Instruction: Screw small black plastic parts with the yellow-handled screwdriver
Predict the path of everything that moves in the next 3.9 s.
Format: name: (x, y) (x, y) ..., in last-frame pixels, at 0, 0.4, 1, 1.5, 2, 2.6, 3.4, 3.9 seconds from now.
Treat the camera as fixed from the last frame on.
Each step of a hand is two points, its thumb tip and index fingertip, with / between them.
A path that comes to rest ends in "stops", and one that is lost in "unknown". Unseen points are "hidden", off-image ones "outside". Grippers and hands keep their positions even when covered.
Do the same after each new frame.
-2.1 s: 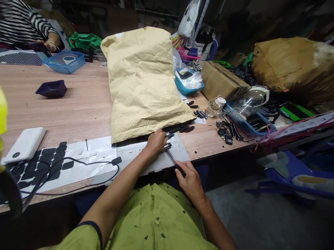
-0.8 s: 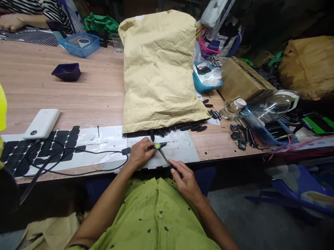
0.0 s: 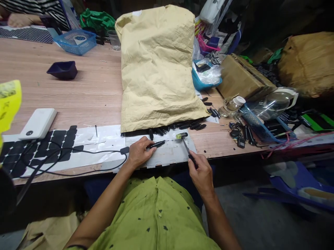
small mallet with yellow and black head: (188, 151) (189, 152) (188, 151) (188, 151) (189, 151) (168, 158) (171, 158) (189, 151)
small black plastic part: (157, 144) (159, 151) hidden hidden hidden hidden hidden hidden
small black plastic part: hidden hidden hidden (149, 136) (154, 144) stops
left hand: (153, 147)/(154, 145) (156, 153)/(156, 152) (158, 161)/(158, 156) (149, 138)/(147, 138) (152, 146)/(152, 142) stops
right hand: (190, 159)/(186, 151) (190, 158)/(187, 150) (190, 158)/(187, 151) (189, 158)/(186, 150) (190, 157)/(188, 150) (170, 166)/(165, 157) (172, 166)/(168, 157) (190, 158)/(186, 150)

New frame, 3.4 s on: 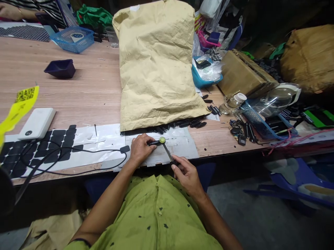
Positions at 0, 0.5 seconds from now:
small mallet with yellow and black head: (171, 157) (189, 150)
right hand: (172, 165)/(168, 156) (190, 156)/(186, 149)

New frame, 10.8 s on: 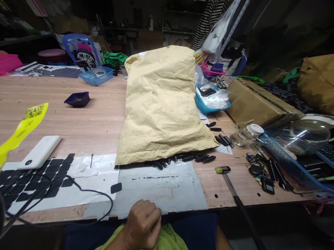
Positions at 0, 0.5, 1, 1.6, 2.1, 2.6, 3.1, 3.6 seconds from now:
small mallet with yellow and black head: (236, 197) (236, 197) (236, 197) (233, 194) (234, 211) (193, 203) (174, 204) (177, 206)
small black plastic part: hidden hidden hidden (156, 161) (158, 176) (161, 179) stops
left hand: (158, 214)/(160, 222) (157, 211)/(159, 220) (159, 188)/(161, 187) (159, 164)/(153, 164) (154, 179)/(156, 175) (157, 181)/(159, 178) (158, 180)/(162, 178) (159, 180)/(162, 178)

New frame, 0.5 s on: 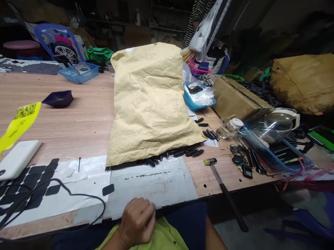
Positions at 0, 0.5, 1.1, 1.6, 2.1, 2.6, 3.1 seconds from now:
small mallet with yellow and black head: (223, 187) (223, 187) (221, 183) (221, 198) (185, 196) (168, 198) (170, 200)
small black plastic part: hidden hidden (149, 159) (152, 173) (155, 176) stops
left hand: (152, 207)/(154, 215) (153, 185)/(155, 184) (152, 161)/(146, 162) (148, 177)/(150, 173) (151, 178)/(153, 175) (152, 177)/(155, 175) (153, 178)/(156, 175)

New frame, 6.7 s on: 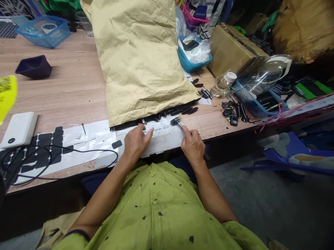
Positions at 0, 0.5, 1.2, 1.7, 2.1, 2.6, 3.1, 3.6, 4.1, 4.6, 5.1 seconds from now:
small mallet with yellow and black head: (184, 131) (182, 133) (168, 147) (170, 143) (179, 136) (183, 132) stops
small black plastic part: (144, 122) (141, 127) (150, 136) (152, 135) (153, 135) (154, 136) hidden hidden hidden hidden hidden
small black plastic part: hidden hidden hidden hidden hidden hidden hidden hidden hidden (135, 123) (133, 135)
left hand: (151, 130)/(146, 133) (143, 128)/(142, 128) (150, 137)/(153, 135) (152, 137)/(153, 134) (153, 136)/(154, 134) (154, 138)/(155, 137) (152, 157)/(151, 164) (153, 149)/(154, 151) (135, 121)/(135, 119) (137, 123)/(134, 123) (131, 141)/(131, 139)
right hand: (186, 137)/(182, 126) (186, 137)/(181, 128) (169, 149)/(161, 139) (172, 147)/(165, 137) (182, 140)/(176, 131) (185, 138)/(179, 128) stops

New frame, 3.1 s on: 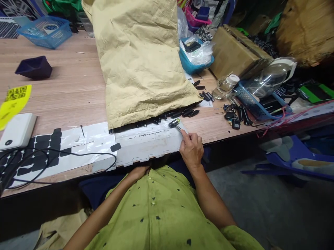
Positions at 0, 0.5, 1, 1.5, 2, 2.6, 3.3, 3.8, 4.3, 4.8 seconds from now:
small mallet with yellow and black head: (183, 135) (183, 135) (182, 134) (182, 133) (182, 134) (186, 137) (166, 147) (179, 137) stops
small black plastic part: hidden hidden hidden (136, 124) (134, 137) (148, 139) (148, 139) (149, 138) (160, 164) hidden
left hand: (152, 160)/(151, 166) (153, 152)/(155, 153) (136, 122)/(136, 120) (137, 125)/(135, 125) (131, 143)/(131, 141) (145, 141)/(146, 138) (148, 140)/(150, 138) (148, 139)/(149, 138) (156, 162)/(158, 163) unknown
right hand: (185, 140)/(180, 130) (185, 140)/(180, 130) (184, 140)/(179, 130) (185, 140)/(179, 130) (184, 140)/(179, 130) (187, 139)/(183, 130) (169, 150)/(160, 141) (182, 141)/(175, 134) (183, 139)/(177, 132) (183, 139)/(177, 131)

